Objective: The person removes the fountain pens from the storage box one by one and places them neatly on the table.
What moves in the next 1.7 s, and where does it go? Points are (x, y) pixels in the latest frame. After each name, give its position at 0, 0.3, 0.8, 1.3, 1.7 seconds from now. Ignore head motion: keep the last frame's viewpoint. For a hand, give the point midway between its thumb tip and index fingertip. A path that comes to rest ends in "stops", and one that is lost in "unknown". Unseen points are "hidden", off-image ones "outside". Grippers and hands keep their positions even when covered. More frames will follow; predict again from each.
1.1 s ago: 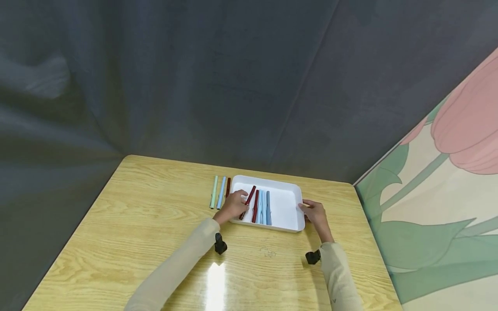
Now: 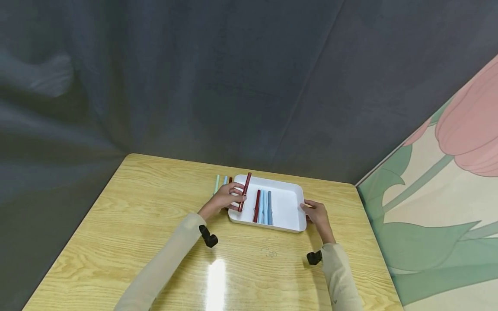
dark red fountain pen: (244, 192) (240, 191) (223, 184) (212, 187) (209, 189)
left hand: (251, 193) (246, 191) (229, 185) (219, 189) (215, 192)

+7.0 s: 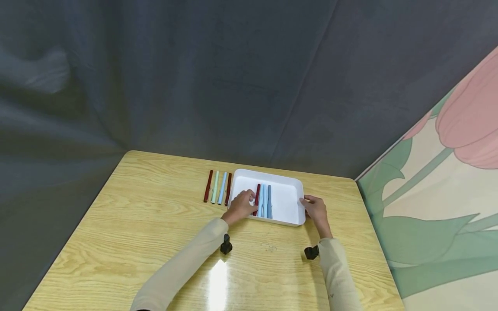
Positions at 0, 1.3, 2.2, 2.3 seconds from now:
dark red fountain pen: (257, 200) (253, 193) (236, 179) (233, 179)
left hand: (263, 203) (260, 198) (242, 183) (239, 182)

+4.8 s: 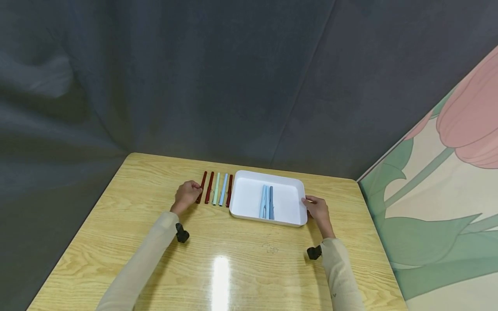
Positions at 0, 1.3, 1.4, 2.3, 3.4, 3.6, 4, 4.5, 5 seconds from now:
light blue fountain pen: (263, 201) (263, 201) (263, 201) (263, 201) (263, 201) (263, 201) (263, 201) (259, 200) (252, 199)
left hand: (206, 189) (208, 180) (210, 178) (229, 176) (261, 190) (265, 193) (271, 203) (268, 209) (263, 208)

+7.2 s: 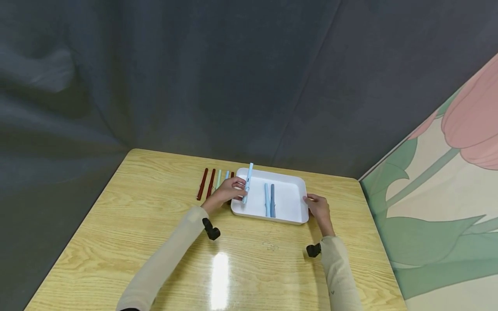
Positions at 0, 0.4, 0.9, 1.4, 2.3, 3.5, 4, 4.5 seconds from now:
light blue fountain pen: (247, 183) (239, 180) (225, 177) (209, 175) (195, 180) stops
left hand: (252, 189) (244, 185) (229, 182) (214, 179) (199, 185) (200, 185) (201, 181) (203, 175)

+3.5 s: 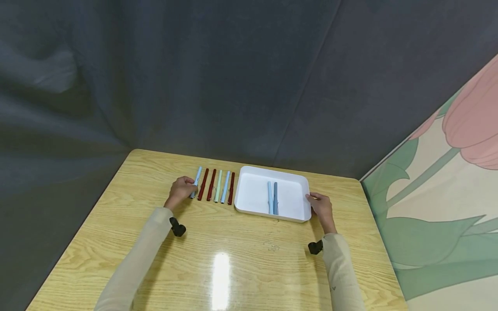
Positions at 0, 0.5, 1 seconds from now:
left hand: (201, 185) (202, 181) (204, 175)

